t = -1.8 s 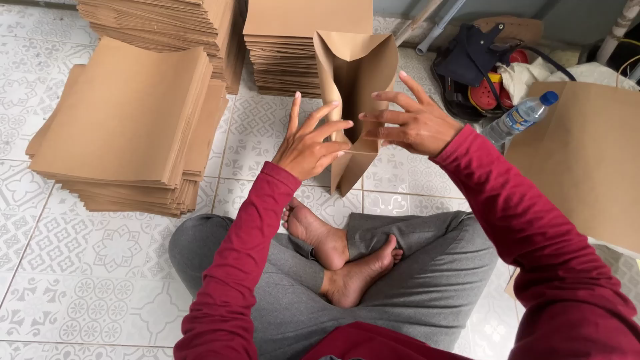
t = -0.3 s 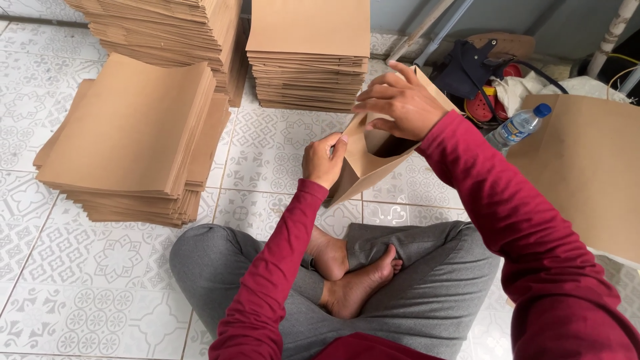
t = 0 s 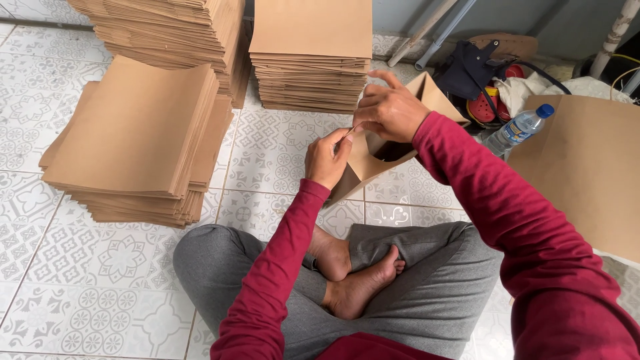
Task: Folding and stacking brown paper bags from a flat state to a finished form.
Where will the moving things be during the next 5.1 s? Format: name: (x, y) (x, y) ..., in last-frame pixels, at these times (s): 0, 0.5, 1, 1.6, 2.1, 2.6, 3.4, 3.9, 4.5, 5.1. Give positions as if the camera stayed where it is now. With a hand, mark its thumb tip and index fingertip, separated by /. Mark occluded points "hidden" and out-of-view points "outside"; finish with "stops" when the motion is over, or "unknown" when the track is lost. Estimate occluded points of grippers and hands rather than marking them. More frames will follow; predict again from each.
brown paper bag: (392, 138) (399, 135) (332, 148) (323, 163) (325, 162) (326, 165) (328, 164) (329, 156) (326, 152) (336, 168)
left hand: (349, 140)/(351, 133) (353, 139)/(350, 131) (298, 175)/(307, 171) (282, 208)/(289, 188) (283, 206)/(292, 193) (280, 207)/(291, 200) (290, 191)/(284, 192) (299, 184)/(299, 168) (298, 188)/(295, 171) (300, 185)/(303, 174)
right hand: (365, 125)/(358, 125) (373, 104)/(369, 108) (396, 200)/(403, 158) (364, 202)/(360, 183) (364, 197)/(360, 185) (367, 200)/(363, 195) (364, 191)/(369, 187) (363, 182)/(361, 166) (310, 187)/(308, 169) (368, 192)/(360, 172)

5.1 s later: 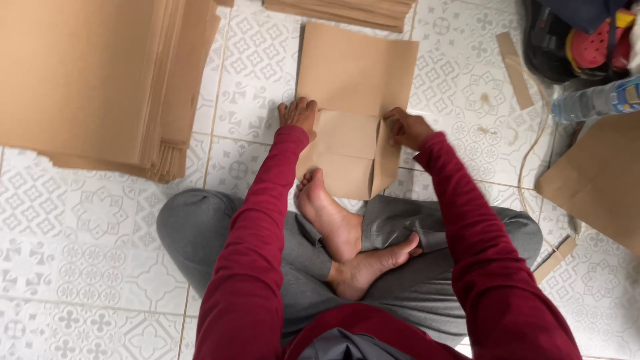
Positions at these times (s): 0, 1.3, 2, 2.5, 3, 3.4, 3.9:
brown paper bag: (355, 108) (350, 119) (352, 113) (341, 113) (346, 119) (345, 108) (345, 102)
left hand: (308, 128)/(312, 112) (299, 144)/(300, 143) (299, 170)/(308, 152) (281, 183)/(309, 163) (304, 186)/(311, 166) (308, 174)/(304, 163) (302, 158)/(313, 142)
right hand: (392, 144)/(385, 116) (385, 151)/(383, 151) (363, 169)/(364, 145) (320, 172)/(315, 149) (380, 203)/(387, 153) (378, 174)/(382, 151) (385, 160)/(377, 140)

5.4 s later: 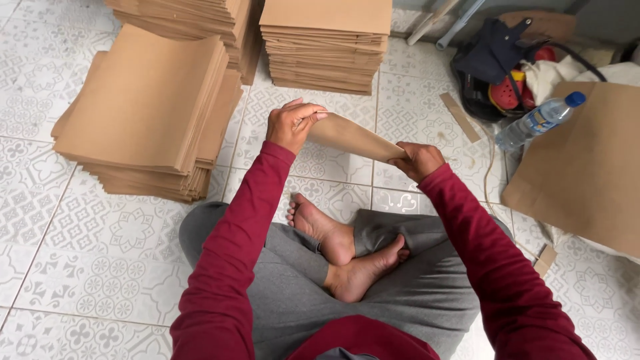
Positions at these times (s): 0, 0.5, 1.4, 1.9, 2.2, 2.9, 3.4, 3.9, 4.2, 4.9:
brown paper bag: (355, 138) (317, 4) outside outside outside stops
brown paper bag: (138, 98) (138, 98) (138, 98) (138, 98) (138, 98) (138, 98) (112, 65) (100, 35) (224, 7) (299, 65)
left hand: (325, 114)/(326, 114) (255, 58)/(190, 40) (282, 31)/(267, 6) (283, 32)/outside (243, 8)/outside (146, 140)/(121, 137) (156, 129)/(136, 133) (155, 78)/(80, 67) (295, 79)/(247, 27) (308, 127)/(294, 119)
right hand: (391, 165)/(393, 155) (395, 51)/(406, 31) (354, 16)/(369, 4) (372, 40)/outside (369, 25)/outside (187, 122)/(165, 117) (178, 110)/(174, 109) (169, 65)/(161, 51) (298, 86)/(289, 71) (324, 110)/(324, 88)

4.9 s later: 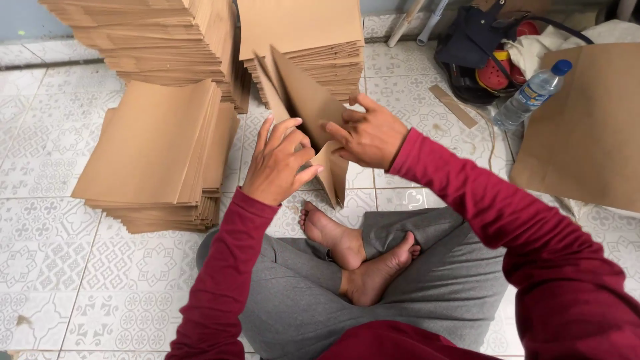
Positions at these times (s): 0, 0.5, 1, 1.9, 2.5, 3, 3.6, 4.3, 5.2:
brown paper bag: (308, 120) (335, 126) (316, 124) (313, 121) (329, 109) (341, 121) (344, 140) (347, 139) (332, 102)
left hand: (321, 167)/(307, 162) (318, 159)/(314, 157) (328, 180)/(323, 156) (328, 171)/(323, 168) (353, 177)/(339, 172) (329, 169)/(323, 155) (307, 153)/(305, 150) (301, 148)/(305, 144) (360, 141)/(341, 114)
right hand: (336, 149)/(333, 128) (364, 162)/(357, 162) (338, 177)/(339, 156) (350, 162)/(352, 164) (334, 177)/(342, 163) (351, 158)/(359, 147) (327, 135)/(314, 111) (330, 116)/(326, 115) (345, 141)/(344, 85)

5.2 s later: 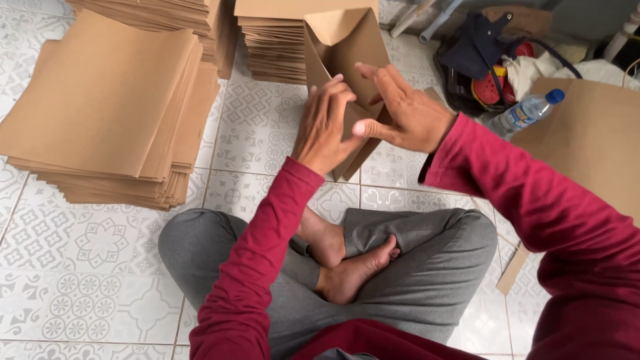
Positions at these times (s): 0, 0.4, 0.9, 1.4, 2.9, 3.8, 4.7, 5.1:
brown paper bag: (347, 85) (355, 84) (371, 95) (366, 91) (354, 103) (354, 107) (377, 123) (329, 140)
left hand: (366, 132)/(353, 100) (382, 129)/(372, 107) (353, 123)/(345, 114) (353, 138)/(356, 119) (350, 155)/(353, 139) (332, 135)/(310, 106) (327, 122)/(332, 121) (293, 175)/(302, 173)
right hand: (358, 132)/(364, 68) (390, 121)/(374, 104) (395, 135)/(377, 127) (373, 146)/(378, 113) (374, 143)/(374, 131) (371, 138)/(370, 135) (344, 94)/(362, 90) (321, 185)/(331, 190)

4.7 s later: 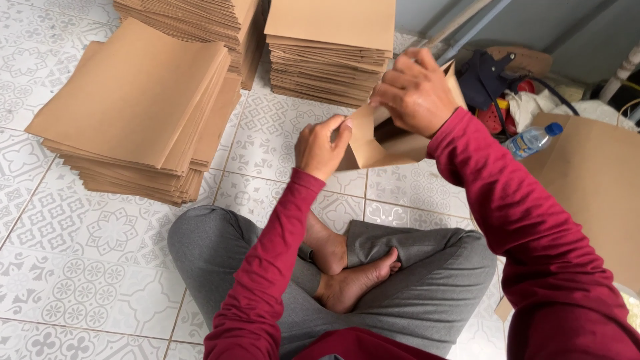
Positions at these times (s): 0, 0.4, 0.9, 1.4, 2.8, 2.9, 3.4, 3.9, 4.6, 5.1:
brown paper bag: (395, 128) (346, 141) (344, 144) (342, 147) (342, 142) (342, 147) (337, 149) (336, 153) stops
left hand: (347, 123)/(352, 123) (308, 173)/(317, 171) (292, 188)/(298, 170) (290, 184)/(304, 173) (308, 172)/(309, 155) (308, 175)/(308, 158) (309, 179)/(306, 160) (304, 176)/(309, 178) (298, 217)/(302, 198) (305, 205)/(308, 196)
right hand: (367, 98)/(384, 95) (336, 182)/(344, 189) (380, 193)/(384, 166) (376, 188)/(375, 180) (373, 179)/(372, 163) (358, 180)/(359, 162) (346, 163)/(346, 146) (369, 179)/(368, 181) (308, 187)/(309, 168) (372, 225)/(370, 193)

